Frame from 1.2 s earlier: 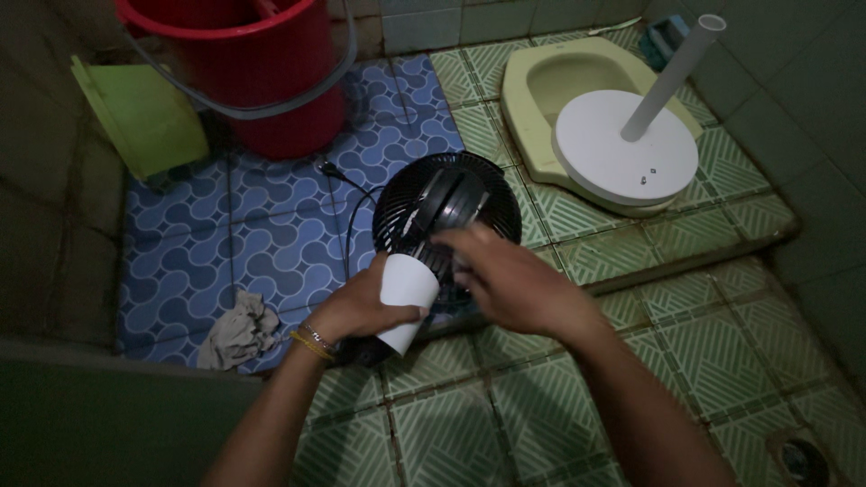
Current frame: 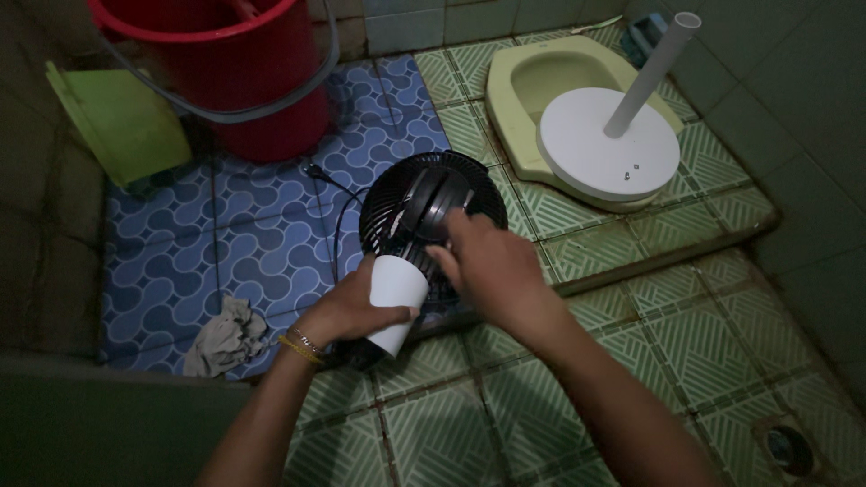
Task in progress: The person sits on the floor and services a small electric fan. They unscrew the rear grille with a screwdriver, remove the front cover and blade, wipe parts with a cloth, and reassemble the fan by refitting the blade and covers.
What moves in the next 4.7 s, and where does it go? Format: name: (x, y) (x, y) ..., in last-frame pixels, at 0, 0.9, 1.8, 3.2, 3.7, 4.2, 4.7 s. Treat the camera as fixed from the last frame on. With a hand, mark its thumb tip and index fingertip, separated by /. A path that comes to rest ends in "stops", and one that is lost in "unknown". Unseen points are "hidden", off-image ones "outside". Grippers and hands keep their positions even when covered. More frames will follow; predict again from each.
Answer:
right hand: (436, 260)/(454, 236) (454, 281)/(430, 245) (444, 261)/(459, 227) (453, 270)/(431, 219) (445, 262)/(454, 233) (446, 275)/(430, 247) (448, 269)/(450, 234)

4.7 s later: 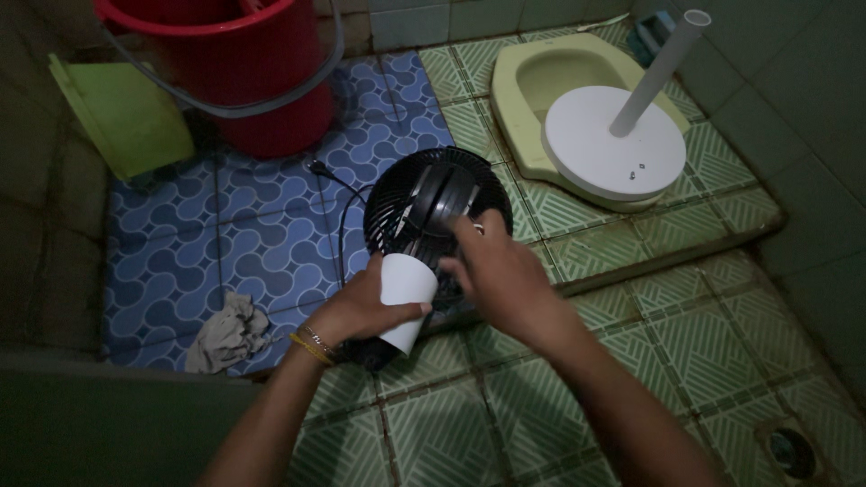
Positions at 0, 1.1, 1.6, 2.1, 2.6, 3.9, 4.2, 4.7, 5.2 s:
left hand: (425, 312)/(391, 261) (421, 308)/(394, 266) (411, 289)/(406, 292) (411, 289)/(406, 293) (412, 290)/(409, 294) (415, 290)/(410, 295) (416, 291)/(411, 298) (413, 289)/(408, 297) (386, 267)/(401, 285)
right hand: (452, 268)/(454, 232) (458, 268)/(443, 232) (445, 255)/(457, 216) (459, 264)/(449, 218) (448, 258)/(458, 222) (453, 256)/(464, 211) (452, 253)/(467, 209) (448, 256)/(463, 211) (450, 268)/(464, 252)

